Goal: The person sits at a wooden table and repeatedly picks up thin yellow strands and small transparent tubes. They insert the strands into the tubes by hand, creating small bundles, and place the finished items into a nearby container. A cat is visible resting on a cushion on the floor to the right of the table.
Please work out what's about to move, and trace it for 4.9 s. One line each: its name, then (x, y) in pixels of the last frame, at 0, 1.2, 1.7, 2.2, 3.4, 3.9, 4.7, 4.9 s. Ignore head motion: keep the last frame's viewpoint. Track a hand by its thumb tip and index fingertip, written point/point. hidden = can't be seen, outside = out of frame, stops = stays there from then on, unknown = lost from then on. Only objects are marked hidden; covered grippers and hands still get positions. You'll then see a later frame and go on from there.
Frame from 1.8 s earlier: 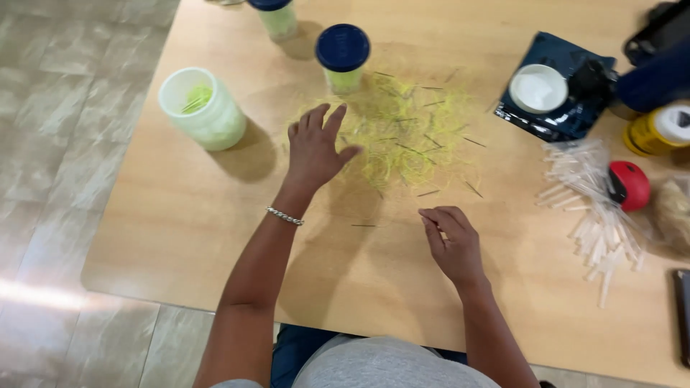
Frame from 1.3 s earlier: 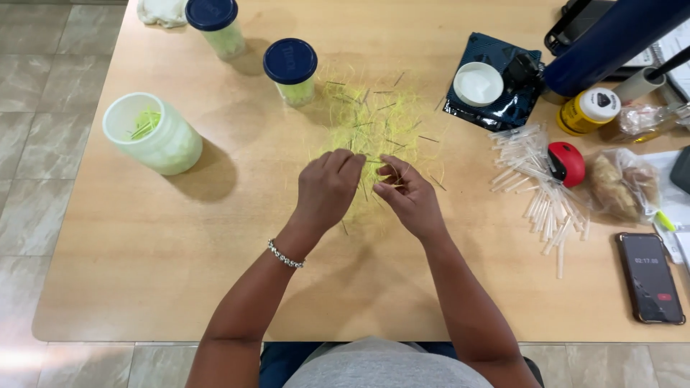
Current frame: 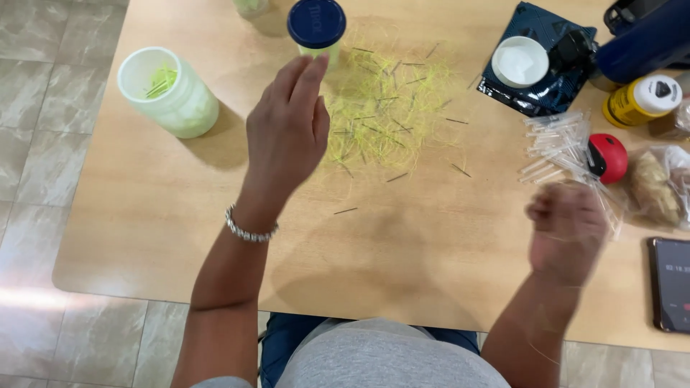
yellow strand with needle: (326, 65) (421, 201) (465, 213) (468, 211) (487, 224) (426, 179) (477, 231) (478, 227)
left hand: (313, 95)/(322, 57) (426, 184)/(428, 188) (465, 221)/(456, 188) (463, 215)/(464, 205) (468, 211)/(471, 210) (409, 158)/(406, 168) (455, 232)/(457, 233) (434, 226)/(437, 227)
right hand: (567, 190)/(558, 192) (489, 206)/(504, 200) (464, 199)/(488, 198) (474, 196)/(486, 209) (516, 204)/(526, 215) (581, 215)/(585, 218) (506, 230)/(498, 232) (575, 231)/(563, 234)

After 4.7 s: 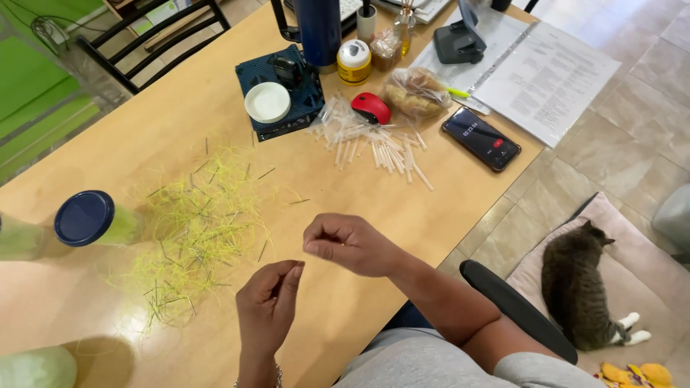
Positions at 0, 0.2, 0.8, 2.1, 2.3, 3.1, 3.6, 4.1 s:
yellow strand with needle: (303, 259) (301, 255) (287, 311) (306, 273) (304, 272) (181, 288) (315, 274) (308, 282)
left hand: (296, 271)/(300, 269) (284, 279)/(289, 276) (278, 310)/(284, 310) (300, 278)/(290, 258) (294, 278)/(295, 264) (188, 285)/(177, 279) (308, 277)/(308, 264) (310, 286)/(313, 271)
right hand: (310, 244)/(311, 248) (343, 205)/(343, 211) (388, 170)/(382, 171) (314, 271)/(315, 276) (316, 276)/(311, 280) (572, 160)/(571, 163) (339, 258)/(322, 234) (312, 265)/(299, 267)

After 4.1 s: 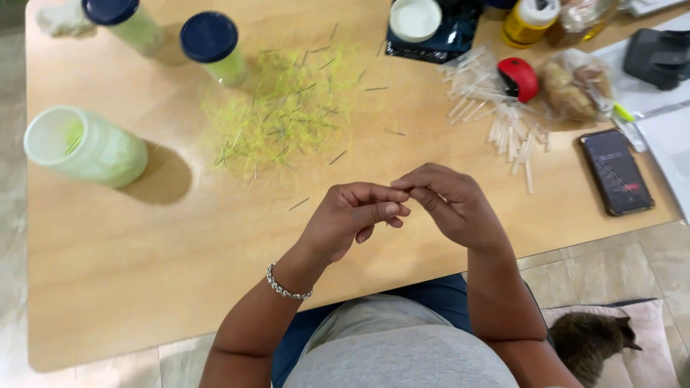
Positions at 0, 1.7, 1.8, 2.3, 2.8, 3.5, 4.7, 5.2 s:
yellow strand with needle: (396, 203) (335, 153) (348, 159) (370, 179) (372, 181) (367, 157) (379, 177) (374, 158)
left hand: (395, 208)/(402, 197) (337, 159)/(339, 145) (351, 166)/(353, 150) (370, 189)/(377, 171) (371, 195)/(380, 176) (359, 165)/(376, 157) (380, 198)/(386, 172) (372, 171)/(380, 160)

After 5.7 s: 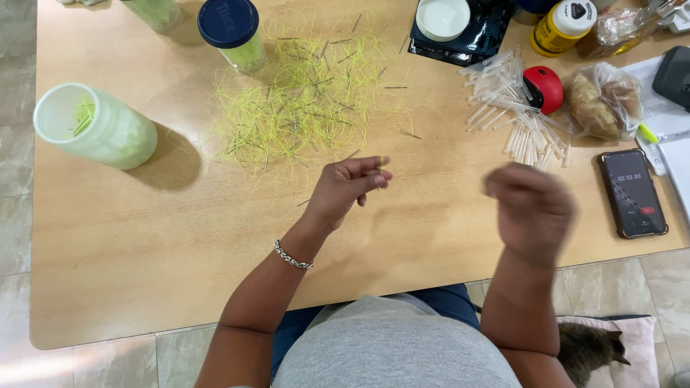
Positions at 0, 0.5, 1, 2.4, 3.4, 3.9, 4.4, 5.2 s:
yellow strand with needle: (382, 168) (401, 206) (397, 170) (407, 190) (414, 176) (426, 180) (428, 197) (419, 203)
left hand: (384, 181)/(386, 161) (395, 219)/(407, 200) (394, 184)/(401, 165) (399, 201)/(410, 188) (409, 176)/(409, 169) (420, 189)/(416, 193) (420, 202)/(421, 203) (416, 207)/(420, 206)
right hand: (518, 191)/(512, 175) (417, 178)/(412, 180) (408, 202)/(402, 208) (407, 196)/(409, 193) (408, 183)/(415, 183) (426, 186)/(431, 189) (429, 219)/(439, 178) (429, 203)/(422, 204)

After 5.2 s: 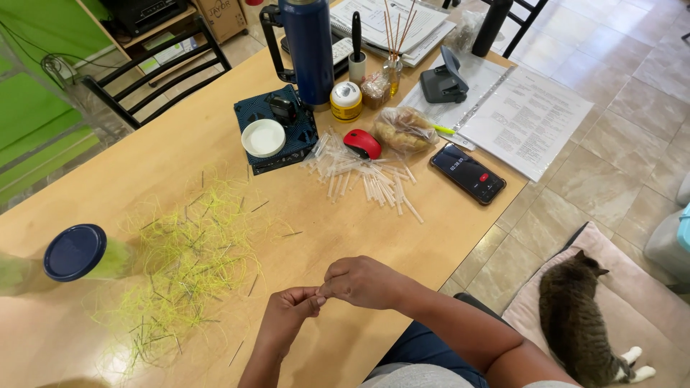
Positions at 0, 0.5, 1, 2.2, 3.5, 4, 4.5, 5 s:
yellow strand with needle: (321, 295) (331, 281) (348, 246) (309, 287) (299, 280) (292, 294) (293, 294) (298, 295)
small transparent tube: hidden hidden hidden (320, 285) (323, 262) (298, 291) stops
left hand: (323, 298)/(328, 294) (328, 284)/(329, 284) (343, 248)/(347, 249) (305, 291)/(307, 287) (296, 289)/(299, 273) (291, 297)/(295, 307) (290, 298)/(290, 282) (296, 298)/(286, 275)
right hand: (326, 292)/(321, 296) (330, 280)/(333, 280) (353, 244)/(353, 245) (329, 280)/(324, 287) (325, 262)/(321, 263) (302, 282)/(301, 286) (301, 283)/(300, 287) (301, 297)/(294, 290)

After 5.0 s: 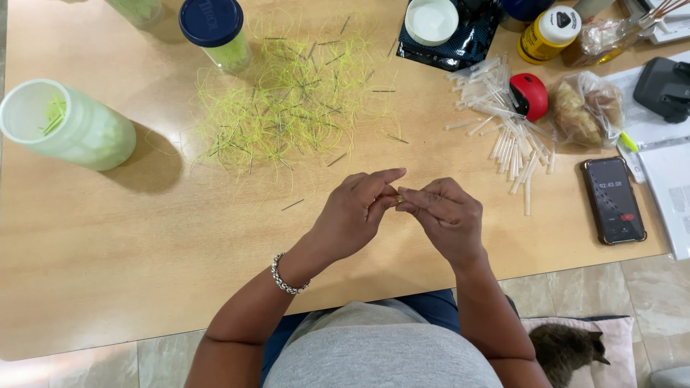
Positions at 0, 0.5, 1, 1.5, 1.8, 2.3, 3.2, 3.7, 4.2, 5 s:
yellow strand with needle: (400, 198) (405, 199) (406, 203) (403, 202) (399, 198) (348, 178) hidden hidden hidden hidden
small transparent tube: (402, 199) (405, 199) (404, 203) (402, 202) (398, 198) (347, 178) hidden hidden hidden hidden
yellow strand with needle: hidden hidden hidden hidden hidden hidden hidden hidden (321, 84) (339, 157)
left hand: (396, 198)/(401, 172) (396, 202)/(403, 196) (395, 204)/(401, 200) (395, 207)/(403, 197) (390, 205)/(399, 190) (337, 183)/(345, 172) (121, 120)/(83, 140) (271, 93)/(252, 67) (318, 86)/(323, 84) (329, 159)/(331, 154)
right hand: (399, 201)/(401, 191) (416, 200)/(416, 193) (405, 210)/(410, 195) (405, 203)/(410, 201) (404, 197)/(411, 196) (383, 194)/(374, 188) (364, 199)/(356, 192) (366, 197)/(358, 193) (360, 149)/(361, 127) (484, 125)/(474, 122)

